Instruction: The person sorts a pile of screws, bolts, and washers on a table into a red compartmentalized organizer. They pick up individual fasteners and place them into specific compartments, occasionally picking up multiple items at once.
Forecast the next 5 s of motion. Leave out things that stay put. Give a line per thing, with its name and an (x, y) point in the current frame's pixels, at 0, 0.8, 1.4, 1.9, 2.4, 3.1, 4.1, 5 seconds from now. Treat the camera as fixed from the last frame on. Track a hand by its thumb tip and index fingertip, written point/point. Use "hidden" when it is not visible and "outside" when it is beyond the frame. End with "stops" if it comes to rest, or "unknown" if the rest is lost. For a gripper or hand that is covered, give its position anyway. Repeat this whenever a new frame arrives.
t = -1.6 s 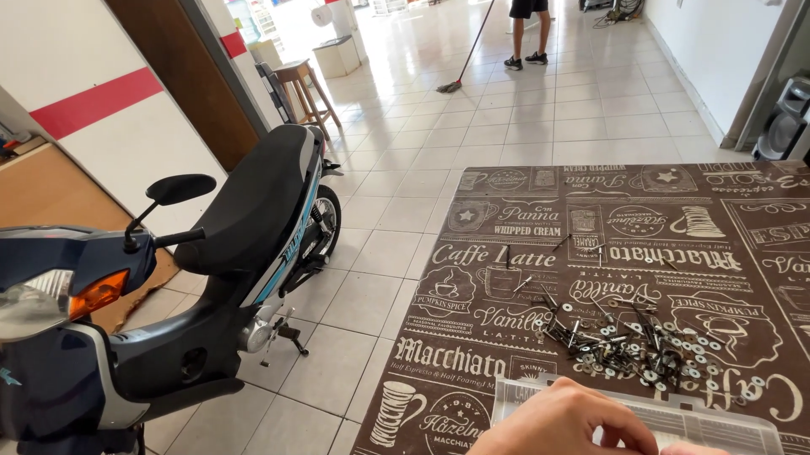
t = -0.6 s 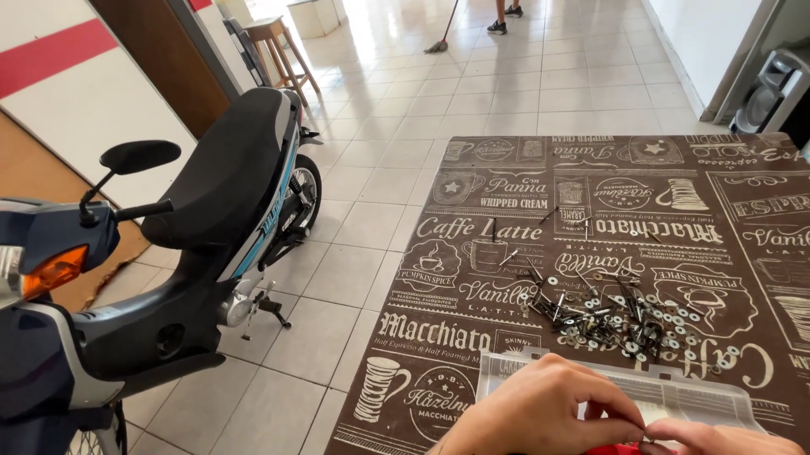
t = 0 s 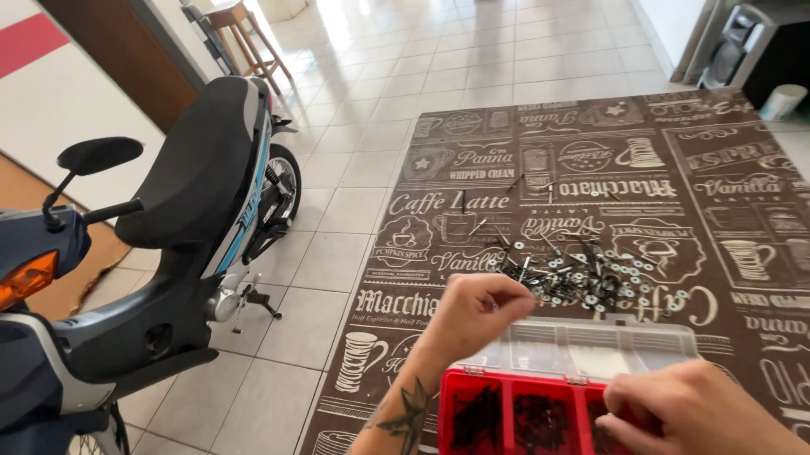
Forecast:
long silver nail: (477, 227) (477, 227) (477, 227) (477, 227) (481, 229) hidden (589, 342) (588, 359)
left hand: (532, 304)/(536, 305) (493, 284)/(493, 273) (480, 245)/(471, 244) (468, 239)/(471, 241) (487, 239)/(479, 235) (481, 223)/(483, 233) (573, 337)/(563, 339) (578, 370)/(573, 364)
right hand: (605, 423)/(626, 421) (626, 361)/(640, 348) (635, 320)/(663, 346) (625, 323)/(652, 336) (618, 334)/(646, 349) (613, 354)/(611, 325) (615, 365)/(605, 348) (596, 369)/(590, 348)

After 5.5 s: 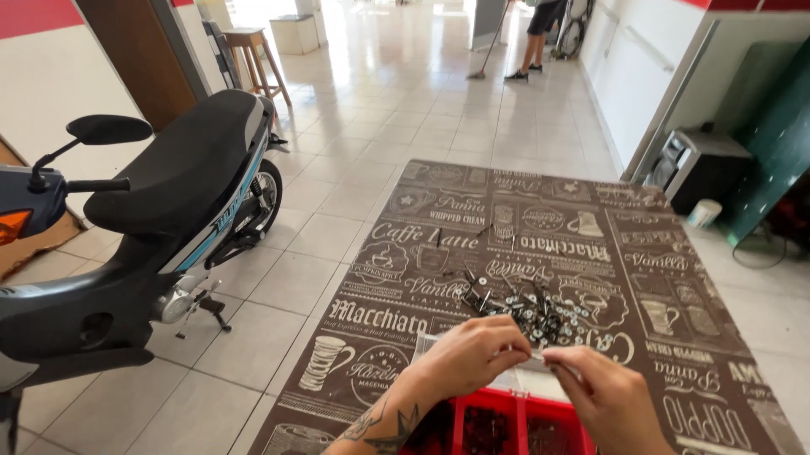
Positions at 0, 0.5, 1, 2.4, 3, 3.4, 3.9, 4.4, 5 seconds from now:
long silver nail: (537, 358) (542, 363) (562, 369) hidden hidden hidden hidden hidden hidden
silver nail with washer: hidden hidden hidden hidden hidden hidden (574, 328) (574, 375) (536, 381)
left hand: (527, 355)/(527, 356) (534, 369)/(528, 366) (529, 365)/(524, 366) (518, 344)/(514, 342) (529, 357)/(513, 360) (526, 360)/(510, 363) (519, 357)/(505, 364) (524, 363)/(509, 364) (522, 381)/(528, 381)
right hand: (552, 372)/(545, 358) (553, 372)/(546, 357) (577, 373)/(561, 369) (578, 353)/(573, 328) (571, 342)/(572, 309) (577, 344)/(570, 324) (589, 344)/(579, 325) (578, 382)/(561, 379) (544, 391)/(538, 386)

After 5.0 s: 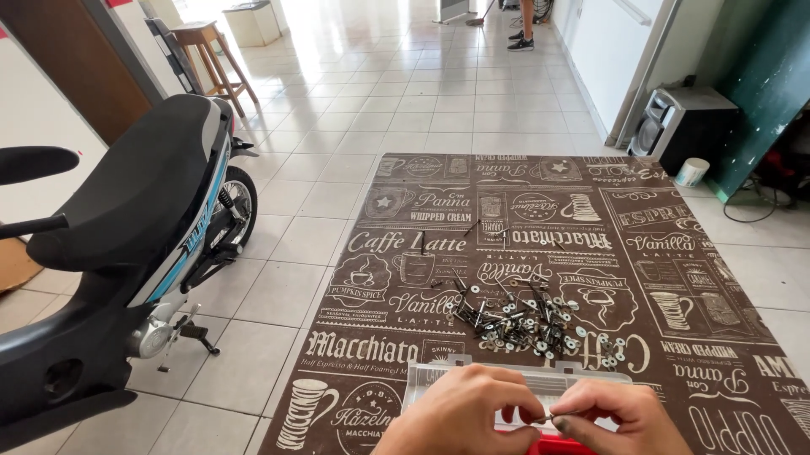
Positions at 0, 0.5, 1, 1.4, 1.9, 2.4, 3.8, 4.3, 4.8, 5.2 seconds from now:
silver nail with washer: (547, 418) (551, 405) (548, 401) (578, 403) hidden hidden hidden hidden hidden hidden
silver nail with washer: hidden hidden hidden hidden hidden (609, 359) hidden (551, 415) stops
left hand: (532, 428)/(538, 427) (535, 409)/(530, 412) (537, 405)/(531, 402) (537, 410)/(528, 410) (533, 405)/(524, 403) (534, 408)/(524, 407) (547, 419)/(540, 411) (553, 423)/(544, 419) (549, 417)/(551, 414) (548, 415)/(546, 414)
right hand: (557, 424)/(550, 417) (565, 413)/(554, 411) (573, 411)/(555, 405) (610, 410)/(592, 401) (614, 419)/(624, 434) (616, 359)/(610, 344) (581, 411)/(575, 406) (562, 417)/(558, 414) (557, 412)/(552, 406) (558, 411)/(554, 407)

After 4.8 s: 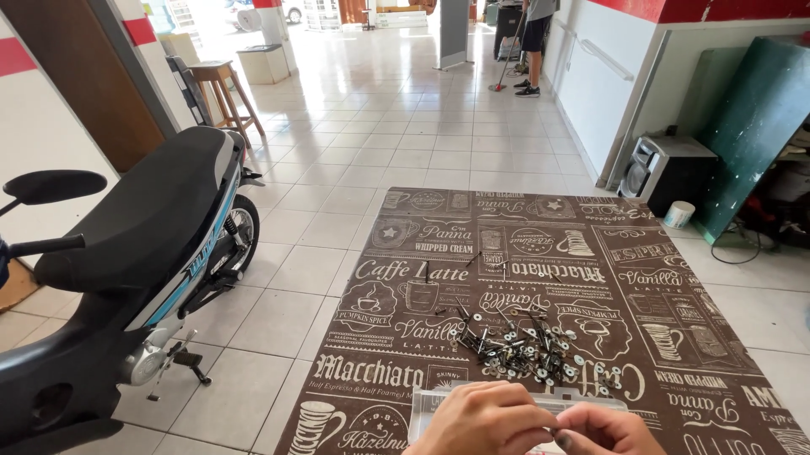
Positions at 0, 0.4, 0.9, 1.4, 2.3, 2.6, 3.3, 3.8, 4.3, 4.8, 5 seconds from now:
left hand: (553, 428)/(554, 427) (552, 427)/(550, 428) (550, 423)/(544, 423) (551, 425)/(548, 423) (558, 447)/(540, 453) (561, 454)/(555, 444) (554, 441)/(560, 437) (547, 424)/(555, 431) (552, 439)/(556, 440) (553, 448)/(553, 440) (549, 445)/(554, 438)

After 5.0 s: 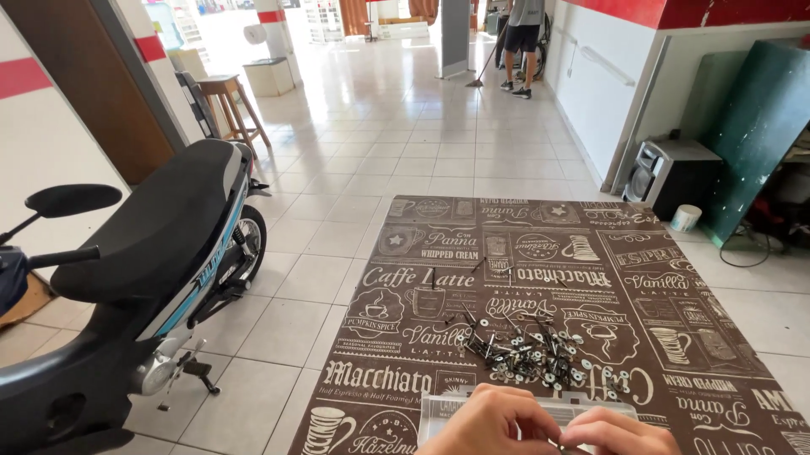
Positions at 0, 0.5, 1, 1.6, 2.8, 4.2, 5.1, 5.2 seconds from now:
left hand: (557, 450)/(561, 443) (553, 443)/(556, 435) (557, 447)/(560, 446) (550, 428)/(550, 427) (552, 435)/(548, 433) (563, 445)/(553, 439) (554, 433)/(545, 447) (554, 435)/(548, 447)

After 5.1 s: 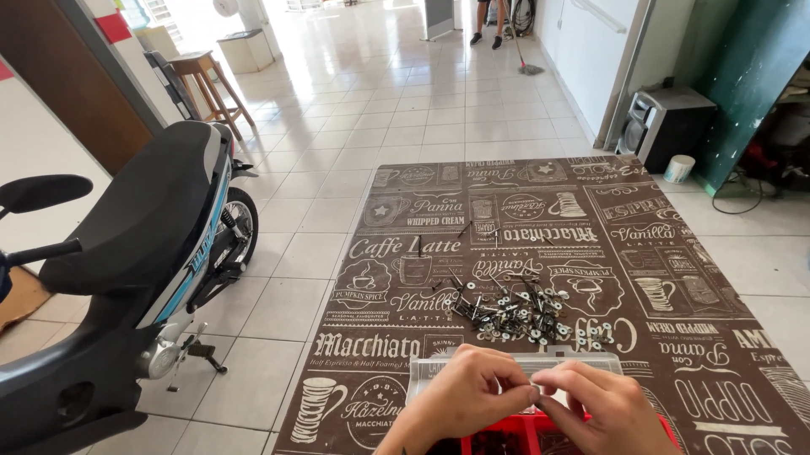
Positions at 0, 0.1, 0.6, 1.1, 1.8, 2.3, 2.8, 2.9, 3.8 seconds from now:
silver nail with washer: (534, 385) (535, 391) (541, 383) (540, 388) outside hidden hidden hidden hidden
left hand: (534, 390)/(526, 403) (534, 391)/(529, 403) (540, 384)/(529, 390) (535, 387)/(537, 388) (529, 380)/(528, 384) (520, 369)/(517, 374) (516, 362)/(512, 366) stops
right hand: (540, 398)/(536, 387) (539, 400)/(532, 383) (547, 392)/(544, 395) (544, 397)/(544, 391) (630, 449)/outside (605, 347)/(600, 333) (583, 338)/(579, 332) (574, 339)/(569, 324) (578, 343)/(565, 332)

